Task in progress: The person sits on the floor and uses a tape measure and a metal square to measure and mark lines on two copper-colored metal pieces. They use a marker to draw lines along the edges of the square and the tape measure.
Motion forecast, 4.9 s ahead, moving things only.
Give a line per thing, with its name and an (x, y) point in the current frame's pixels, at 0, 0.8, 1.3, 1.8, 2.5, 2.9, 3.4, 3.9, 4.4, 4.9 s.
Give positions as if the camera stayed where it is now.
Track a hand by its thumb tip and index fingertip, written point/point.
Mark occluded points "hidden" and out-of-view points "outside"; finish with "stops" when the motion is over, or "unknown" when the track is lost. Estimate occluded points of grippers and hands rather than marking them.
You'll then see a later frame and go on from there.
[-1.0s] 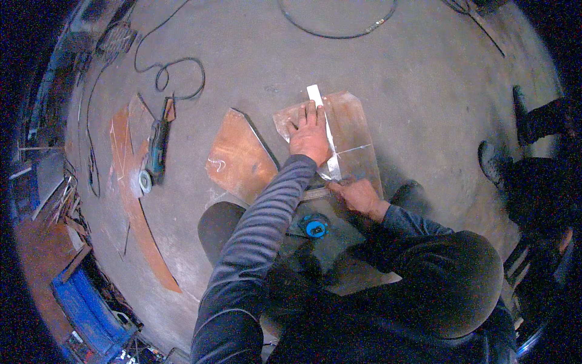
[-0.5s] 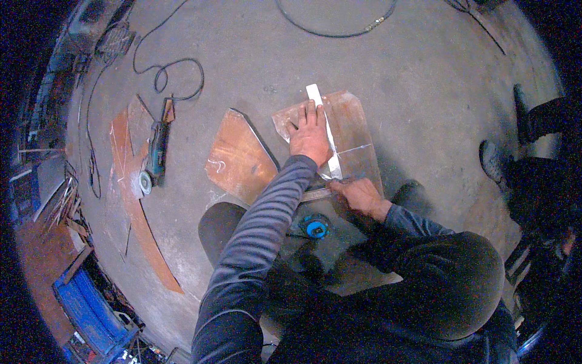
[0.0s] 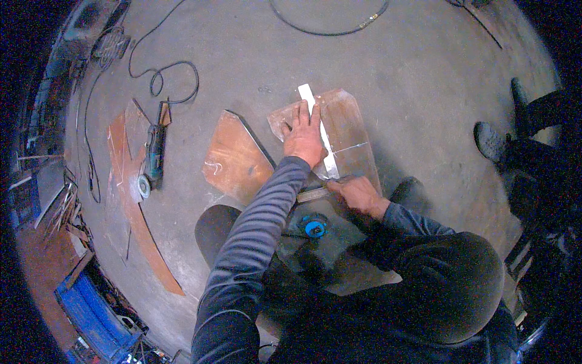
metal try square: (326, 144) (325, 148) (317, 147) (309, 151) (301, 144) (296, 152) (316, 154) (305, 168) (299, 155) (272, 173)
white chalk marker: (328, 181) (328, 182) (335, 184) (346, 121) (320, 101) (390, 123) (524, 205) hidden hidden hidden
left hand: (321, 149)/(316, 105) (322, 147)/(317, 104) (322, 148)/(316, 104) (321, 145)/(313, 105) (323, 146)/(315, 106) (323, 137)/(316, 105) (327, 118)/(316, 99) (309, 166)/(300, 147) (315, 180)/(317, 171) (310, 186)/(313, 176)
right hand: (339, 193)/(329, 186) (341, 193)/(328, 184) (342, 189)/(332, 177) (345, 123)/(344, 115) (318, 102)/(323, 96) (364, 207)/(359, 201) (521, 206)/(521, 199) (430, 361)/(441, 355) (462, 344)/(469, 335) (465, 344)/(468, 338)

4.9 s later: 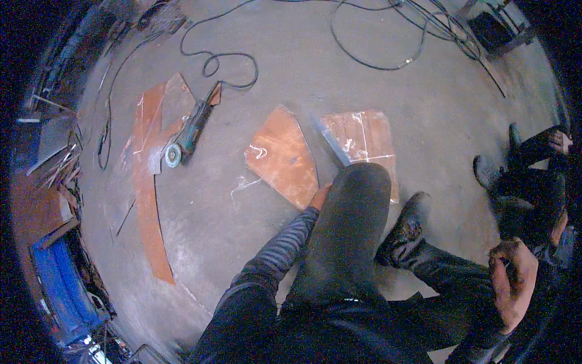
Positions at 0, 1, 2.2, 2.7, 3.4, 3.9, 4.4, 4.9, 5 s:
metal try square: (338, 151) (225, 223) stops
copper-colored metal piece with bent flanges: (283, 157) (286, 154) (265, 169) (241, 193) stops
left hand: (338, 189)/(341, 182) (303, 181)/(272, 170) (289, 207)/(264, 183) (260, 225)/(258, 215) (258, 220)/(255, 211) stops
right hand: (496, 264)/(497, 258) (502, 252)/(505, 245) (507, 239)/(510, 233) (509, 242)/(519, 217) (507, 244)/(511, 230) (503, 246)/(503, 234) (510, 245)/(512, 228) stops

